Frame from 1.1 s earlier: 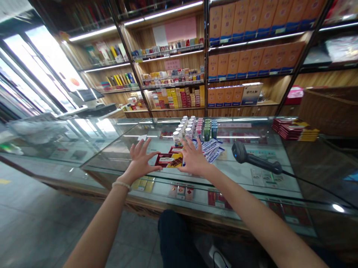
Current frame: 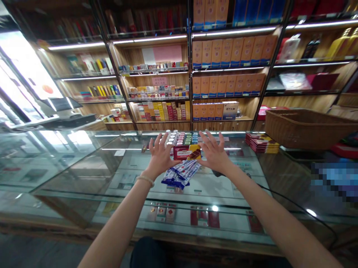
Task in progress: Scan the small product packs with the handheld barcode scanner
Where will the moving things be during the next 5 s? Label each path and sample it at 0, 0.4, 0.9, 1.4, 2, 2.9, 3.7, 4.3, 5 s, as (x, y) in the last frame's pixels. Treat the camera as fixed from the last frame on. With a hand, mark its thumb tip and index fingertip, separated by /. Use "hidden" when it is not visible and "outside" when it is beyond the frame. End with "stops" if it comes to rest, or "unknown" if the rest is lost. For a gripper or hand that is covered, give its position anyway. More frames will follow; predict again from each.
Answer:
red and yellow snack pack: (187, 153) (202, 146) (217, 138) (219, 137) (220, 139) (223, 141) (219, 140) (218, 141) (216, 141)
left hand: (181, 160)/(174, 147) (196, 153)/(190, 140) (210, 144)/(205, 132) (212, 145)/(205, 132) (211, 146)/(207, 135) (225, 147)/(219, 146) (211, 140)/(209, 145) (211, 145)/(207, 130) (209, 149)/(209, 137)
right hand: (198, 158)/(198, 146) (213, 152)/(215, 140) (227, 145)/(229, 133) (226, 144)/(231, 127) (222, 147)/(226, 131) (220, 147)/(223, 136) (225, 148)/(229, 133) (227, 147)/(228, 136) (225, 148)/(224, 134)

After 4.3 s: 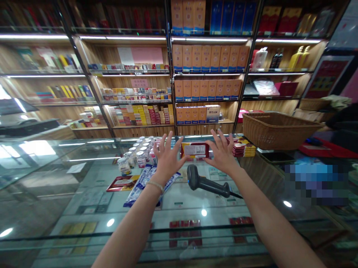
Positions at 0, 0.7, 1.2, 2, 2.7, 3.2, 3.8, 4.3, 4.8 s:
red and yellow snack pack: (195, 150) (192, 151) (187, 149) stops
black handheld barcode scanner: (205, 183) (205, 183) (205, 183) (205, 169) (206, 169) (205, 168) (205, 168) (200, 175) (198, 177)
left hand: (187, 155)/(182, 138) (185, 160)/(185, 146) (180, 158)/(180, 144) (179, 159)/(178, 144) stops
right hand: (205, 156)/(206, 144) (202, 157)/(201, 142) (197, 178)/(199, 158) (204, 176)/(204, 169) (205, 177)/(206, 167) (206, 178)/(206, 169) (205, 176)/(206, 168) (202, 181)/(202, 174) (199, 183)/(198, 174)

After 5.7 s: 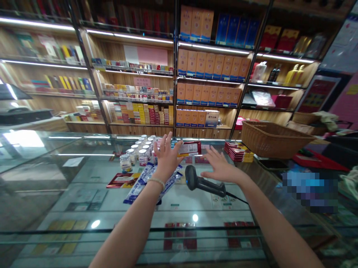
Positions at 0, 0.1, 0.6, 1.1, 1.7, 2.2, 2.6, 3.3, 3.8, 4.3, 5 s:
red and yellow snack pack: (189, 149) (189, 149) (192, 151) (195, 149) (195, 151) (192, 153) (196, 154) (200, 151) (200, 152) (200, 148) (211, 137)
left hand: (182, 158)/(181, 144) (182, 158)/(182, 144) (184, 160)/(185, 145) (187, 156)/(184, 140) (196, 157)/(192, 153) (194, 155)/(191, 158) (190, 152)/(189, 156) (189, 151)/(185, 145) (189, 160)/(188, 144) (191, 157)/(185, 144) (204, 145)/(197, 134)
right hand: (201, 175)/(199, 160) (201, 165)/(200, 149) (203, 158)/(203, 144) (202, 157)/(205, 144) (196, 160)/(197, 146) (194, 162)/(191, 149) (196, 160)/(199, 143) (207, 157)/(209, 145) (207, 158)/(210, 145) (209, 152)/(213, 146) (223, 141)/(223, 136)

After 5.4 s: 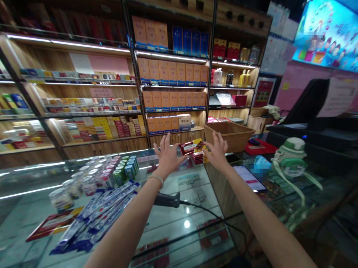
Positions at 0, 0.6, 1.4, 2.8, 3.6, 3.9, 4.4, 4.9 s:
red and yellow snack pack: (192, 147) (200, 145) (200, 149) (201, 148) (198, 154) stops
left hand: (186, 156)/(179, 146) (197, 152)/(190, 145) (199, 156)/(193, 150) (199, 160)/(192, 146) (182, 160)/(175, 144) (162, 163)/(156, 148) (135, 178)/(130, 164) (105, 191)/(103, 180)
right hand: (204, 149)/(203, 144) (211, 146)/(211, 143) (210, 153)/(210, 149) (207, 154)/(209, 144) (191, 154)/(192, 143) (176, 160)/(178, 147) (162, 171)/(165, 159) (151, 175)/(154, 165)

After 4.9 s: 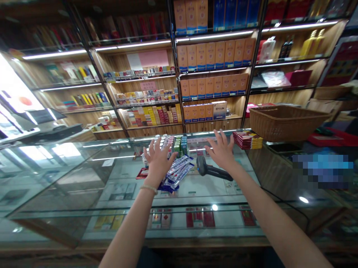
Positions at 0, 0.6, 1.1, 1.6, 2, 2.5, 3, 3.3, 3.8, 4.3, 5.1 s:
blue and white candy stick pack: hidden (177, 164) (177, 164) (176, 164) (177, 159) (191, 149) (206, 141) (207, 142) stops
left hand: (175, 153)/(171, 146) (167, 168)/(163, 166) (169, 171)/(165, 171) (169, 172)/(165, 171) (167, 168)/(163, 165) (179, 155)/(177, 152) (194, 146)/(192, 142) (194, 146)/(193, 142) stops
right hand: (206, 146)/(206, 140) (187, 154)/(187, 150) (187, 161)/(183, 156) (187, 161)/(184, 158) (189, 155)/(188, 153) (203, 147)/(202, 144) (218, 142)/(218, 140) (218, 144)/(218, 140) (214, 146)/(215, 139) (215, 144)/(213, 140) (214, 145)/(214, 146)

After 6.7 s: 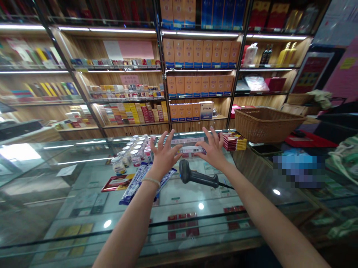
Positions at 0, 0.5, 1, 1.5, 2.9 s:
black handheld barcode scanner: (196, 176) (196, 176) (194, 176) (197, 164) (205, 159)
blue and white candy stick pack: (190, 149) (186, 147) (185, 147) (182, 146) (181, 146)
left hand: (181, 155)/(181, 149) (176, 154)/(176, 148) (175, 154)/(174, 148) (173, 153)/(173, 148) (172, 154)/(171, 148)
right hand: (196, 153)/(197, 147) (194, 166)/(192, 149) (190, 184)/(194, 171) (198, 172)/(198, 163) (205, 167)/(205, 158)

